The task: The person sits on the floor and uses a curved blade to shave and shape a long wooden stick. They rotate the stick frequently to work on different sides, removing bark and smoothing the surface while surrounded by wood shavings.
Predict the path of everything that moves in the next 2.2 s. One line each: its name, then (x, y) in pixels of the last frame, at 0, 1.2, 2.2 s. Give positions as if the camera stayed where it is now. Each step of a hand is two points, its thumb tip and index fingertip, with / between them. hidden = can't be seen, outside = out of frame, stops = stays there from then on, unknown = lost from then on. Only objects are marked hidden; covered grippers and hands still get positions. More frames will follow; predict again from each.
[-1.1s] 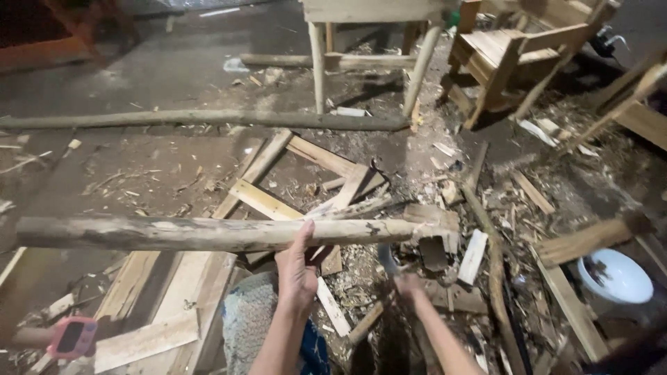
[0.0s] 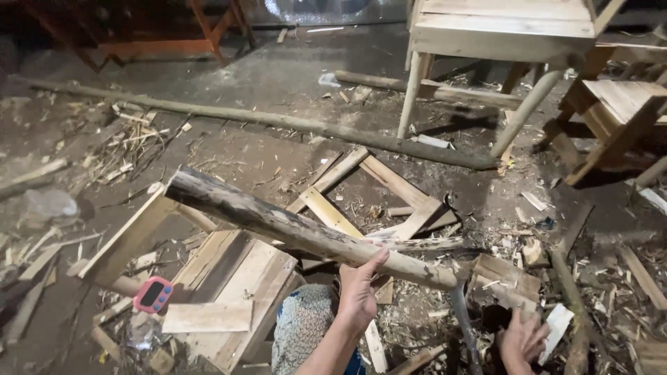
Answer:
long partly debarked wooden stick: (313, 234) (360, 274) (372, 277)
curved blade with wooden handle: (465, 323) (465, 323) (450, 316)
left hand: (386, 255)/(366, 255) (350, 252)/(343, 239) (301, 253)/(322, 243)
right hand: (505, 332)/(515, 307) (501, 342)/(511, 338) (473, 367)/(472, 348)

